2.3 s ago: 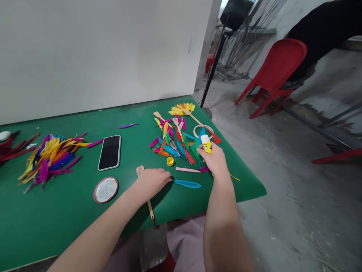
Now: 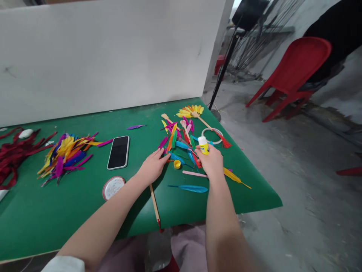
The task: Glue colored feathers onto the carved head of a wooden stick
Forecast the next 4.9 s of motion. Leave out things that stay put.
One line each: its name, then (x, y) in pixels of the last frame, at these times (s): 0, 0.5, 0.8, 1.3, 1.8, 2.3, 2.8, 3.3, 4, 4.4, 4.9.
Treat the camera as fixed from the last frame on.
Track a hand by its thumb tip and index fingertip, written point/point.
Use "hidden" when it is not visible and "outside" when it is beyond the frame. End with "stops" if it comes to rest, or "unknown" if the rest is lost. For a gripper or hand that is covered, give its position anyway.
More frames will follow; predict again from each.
yellow and white glue stick: (204, 146) (234, 146) (236, 149) (179, 157) (150, 167) (147, 170) (164, 164) (151, 171) (219, 178) (206, 182) (209, 152)
blue feather: (192, 188) (192, 188) (192, 188) (192, 188) (192, 188) (192, 188) (192, 188) (192, 188) (192, 188) (176, 187) (175, 179)
blue feather: (196, 139) (202, 129) (193, 125) (127, 156) (86, 160) (106, 161) (134, 147) (118, 165) (118, 164) (121, 163) (133, 168)
green feather: (174, 139) (183, 139) (182, 141) (178, 141) stops
left hand: (164, 161)/(169, 154) (171, 157)/(178, 151) (168, 151)/(175, 147) (142, 157)/(146, 153) (97, 158)/(108, 157) (116, 161)/(124, 157) (109, 155)/(113, 147) (113, 157)/(106, 148) (119, 157)/(108, 145) (121, 156)/(112, 144) (133, 159)/(127, 145)
right hand: (198, 150)/(198, 148) (221, 145)/(223, 141) (216, 142)/(220, 140) (160, 161)/(165, 158) (141, 170)/(143, 164) (128, 174)/(138, 173) (147, 164)/(156, 163) (136, 179)/(143, 175) (205, 179)/(212, 182) (196, 186)/(199, 185) (194, 164)/(200, 159)

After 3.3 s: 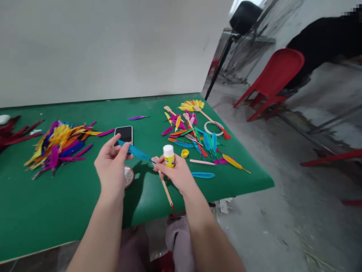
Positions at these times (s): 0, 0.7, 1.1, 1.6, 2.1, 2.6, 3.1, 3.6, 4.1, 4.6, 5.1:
yellow and white glue stick: (169, 157) (229, 164) (216, 169) (225, 139) (188, 136) (220, 121) (189, 125) (183, 118) (199, 137) (201, 123) (206, 121)
blue feather: (201, 175) (201, 175) (196, 171) (203, 161) (191, 162) (211, 147) (207, 143) stops
blue feather: (135, 151) (131, 152) (135, 151) (147, 155) (164, 165) stops
green feather: (186, 132) (186, 132) (186, 132) (186, 132) (186, 132) (186, 132) (186, 132) (186, 132) (186, 132) (183, 125) (182, 132)
left hand: (129, 143)/(119, 134) (134, 143)/(121, 132) (137, 142)/(125, 131) (149, 145)/(140, 133) (169, 156)/(165, 145) (169, 156)/(167, 151) (169, 153)/(168, 150) stops
right hand: (155, 165)/(160, 162) (216, 166)/(221, 168) (207, 173)/(209, 172) (211, 150)/(215, 146) (189, 151)/(187, 141) (212, 136)/(215, 129) (194, 134)/(192, 128) (184, 130)/(182, 124) (201, 145)/(200, 141) (197, 134)/(196, 126) (202, 130)/(203, 125)

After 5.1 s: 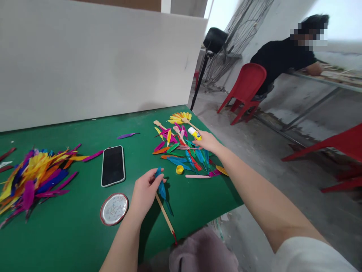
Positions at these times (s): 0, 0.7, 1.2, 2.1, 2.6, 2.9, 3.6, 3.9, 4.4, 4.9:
yellow and white glue stick: (195, 134) (203, 125) (212, 122) (178, 159) (183, 161) (188, 162) (193, 155) (189, 150) (163, 180) (165, 180)
blue feather: (161, 187) (162, 186) (160, 184) (164, 192) (148, 187) (163, 161) (153, 173) (143, 186) (107, 192) (106, 212)
blue feather: hidden (194, 130) (196, 126) (171, 145) (162, 147) (166, 147) (175, 160) (169, 153) stops
left hand: (164, 174)/(164, 170) (164, 173)/(164, 170) (162, 170)/(165, 170) (166, 176)/(171, 174) (149, 169)/(153, 170) (162, 148)/(164, 154) (149, 161)/(151, 162) (136, 174)/(139, 176) (92, 188)/(103, 186) (136, 202)/(139, 191)
right hand: (193, 143)/(193, 137) (196, 132)/(199, 130) (198, 124)/(206, 125) (159, 163)/(169, 163) (167, 167)/(170, 159) (172, 168)/(176, 162) (180, 161)/(182, 158) (182, 153)/(186, 153) (146, 190)/(153, 187) (148, 188)/(152, 186)

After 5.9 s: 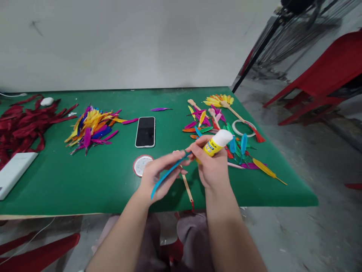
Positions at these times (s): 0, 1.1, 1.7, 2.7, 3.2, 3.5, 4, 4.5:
yellow and white glue stick: (215, 145) (199, 157) (199, 153) (206, 153) (185, 167) (215, 155) (189, 170) (207, 165)
blue feather: (166, 175) (177, 155) (178, 157) (176, 156) (170, 176) (170, 179) (171, 182) (170, 186)
left hand: (179, 166)/(181, 152) (176, 158)/(179, 168) (179, 160)/(177, 169) (177, 160)/(178, 170) (177, 162)/(175, 173) (177, 160)/(178, 173) (179, 163)/(176, 175) (179, 163)/(178, 178)
right hand: (191, 144)/(198, 142) (179, 152)/(180, 150) (182, 153)/(182, 157) (183, 151)/(184, 151) (182, 156)/(175, 152) (192, 148)/(193, 146) (183, 156)/(178, 154) (190, 153)/(187, 153)

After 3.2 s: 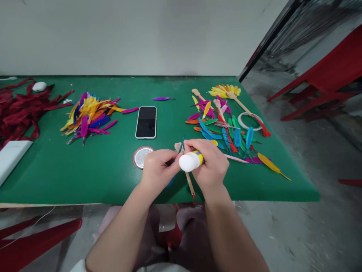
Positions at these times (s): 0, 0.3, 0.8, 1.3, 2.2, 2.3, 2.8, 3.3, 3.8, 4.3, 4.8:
yellow and white glue stick: (192, 161) (225, 149) (196, 164) (216, 160) (198, 172) (200, 172) (224, 168) (235, 159) (234, 175) (209, 183) (233, 170)
blue feather: (174, 170) (174, 173) (175, 176) (174, 181) (174, 184) (174, 182) (182, 158) (186, 159) stops
left hand: (182, 154)/(179, 166) (182, 153)/(182, 167) (184, 156)/(181, 169) (184, 156)/(183, 171) (185, 159)/(180, 174) (183, 157)/(179, 172) (185, 160)/(181, 174) (186, 164)/(185, 171) stops
right hand: (188, 148)/(181, 145) (200, 140)/(200, 138) (189, 149)/(184, 146) (197, 145)/(194, 145) (190, 153)/(189, 152) (187, 154)/(187, 155) (186, 154)/(198, 157) (189, 156)/(206, 156) (189, 158)/(205, 164) (187, 157)/(193, 161) (190, 154)/(211, 156)

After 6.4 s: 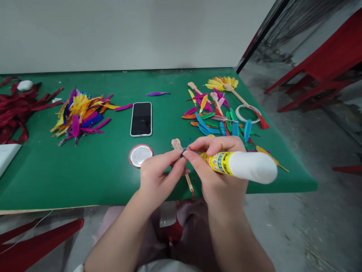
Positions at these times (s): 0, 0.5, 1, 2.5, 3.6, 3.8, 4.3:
yellow and white glue stick: (236, 165) (240, 172) (238, 169) (238, 159) (232, 168) (227, 170) (221, 175)
blue feather: (183, 153) (183, 151) (185, 151) (179, 180) (182, 153) (181, 150) (181, 148)
left hand: (185, 159)/(191, 153) (181, 158)/(185, 149) (185, 157)/(190, 152) (187, 158)/(196, 154) (181, 156)/(184, 151) stops
right hand: (186, 152)/(208, 156) (190, 150)/(207, 160) (191, 148)/(207, 156) (194, 146)/(209, 152) (187, 151)/(206, 160) (185, 151)/(202, 161) (184, 150)/(199, 162)

